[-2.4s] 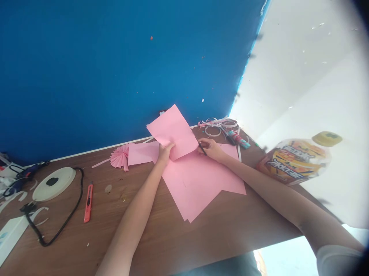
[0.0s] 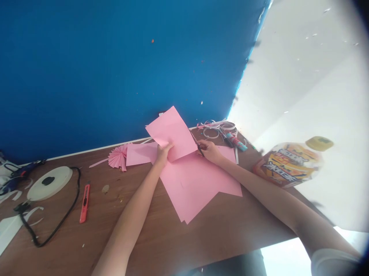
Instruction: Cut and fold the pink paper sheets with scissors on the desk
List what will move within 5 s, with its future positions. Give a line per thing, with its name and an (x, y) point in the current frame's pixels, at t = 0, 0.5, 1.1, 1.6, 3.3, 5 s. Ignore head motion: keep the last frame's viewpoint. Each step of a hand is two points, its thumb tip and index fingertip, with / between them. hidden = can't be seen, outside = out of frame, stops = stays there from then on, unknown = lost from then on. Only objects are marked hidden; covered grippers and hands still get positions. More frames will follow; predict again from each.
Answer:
pink paper sheet: (171, 133) (171, 133) (171, 133) (166, 130) hidden (137, 157)

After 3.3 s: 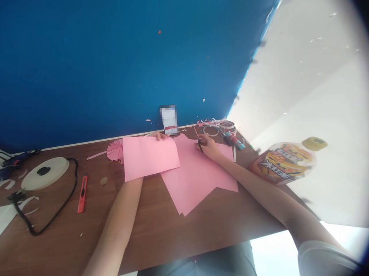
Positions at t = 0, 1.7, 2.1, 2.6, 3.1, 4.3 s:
pink paper sheet: hidden (138, 150) (124, 149) (123, 148) (124, 148) (142, 153)

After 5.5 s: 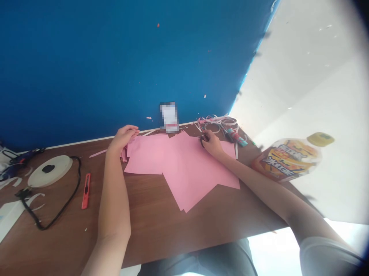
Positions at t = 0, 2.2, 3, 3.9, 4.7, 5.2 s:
black-handled scissors: (202, 136) (202, 136) hidden (199, 138) (195, 138) (195, 138)
smaller pink paper piece: hidden (186, 149) (183, 152) (196, 171) (196, 176) (196, 169)
left hand: (136, 131)/(138, 129) (180, 149)/(171, 145) (168, 148)/(170, 141) (182, 161)/(182, 157) (176, 163)/(171, 161) (175, 164)/(170, 160)

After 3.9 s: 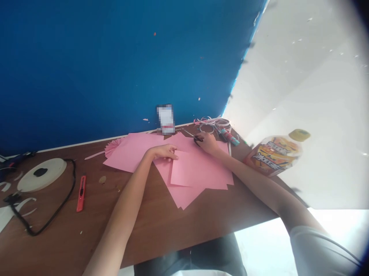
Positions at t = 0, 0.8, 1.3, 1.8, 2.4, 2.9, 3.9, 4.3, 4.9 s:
curled white tape strip: (207, 128) (207, 128) (207, 128) (209, 129) (214, 120) (201, 124) (184, 140) (182, 138) (185, 142)
left hand: (179, 160)/(179, 157) (173, 162)/(168, 161) (172, 162)/(167, 160) (171, 164)/(166, 162) (176, 145)/(170, 150) (181, 146)/(179, 146) (178, 142)/(182, 137) (176, 139)/(178, 138) (183, 145)/(180, 145)
right hand: (197, 140)/(195, 137) (190, 151)/(189, 152) (205, 136)/(201, 132) (208, 136)/(205, 133) (213, 129)/(210, 122) (203, 135)/(197, 134) (194, 148)/(186, 148) (194, 144)/(187, 138) (195, 141)/(192, 140)

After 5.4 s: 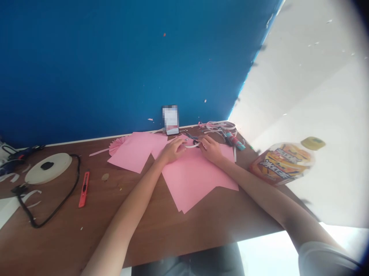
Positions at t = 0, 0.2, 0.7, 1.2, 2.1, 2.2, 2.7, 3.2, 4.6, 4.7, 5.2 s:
curled white tape strip: (191, 146) (191, 146) (190, 145) (190, 145) (192, 143) (192, 143) (192, 141) (194, 137) (196, 133) (196, 133) (199, 132)

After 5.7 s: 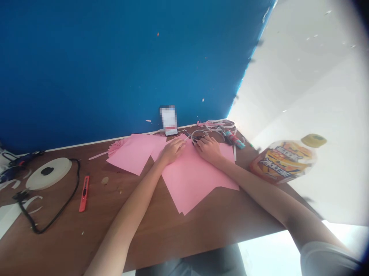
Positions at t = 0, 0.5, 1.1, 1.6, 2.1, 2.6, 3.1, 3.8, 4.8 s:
curled white tape strip: (197, 133) (203, 134) (206, 130) (202, 136) (201, 137) (199, 141) stops
left hand: (184, 146)/(188, 143) (185, 147)/(187, 148) (184, 144)/(187, 142) (192, 145)/(194, 142) (194, 148)/(194, 142) (198, 149)/(196, 145) (198, 152)/(193, 155) (195, 150)/(197, 151) (182, 149)/(183, 142)
right hand: (197, 144)/(198, 146) (200, 144)/(201, 144) (201, 141)/(200, 140) (197, 143)/(196, 144) (197, 147)/(193, 145) (197, 149)/(190, 139) (200, 150)/(192, 141) (195, 145)/(186, 138) (196, 144)/(194, 145)

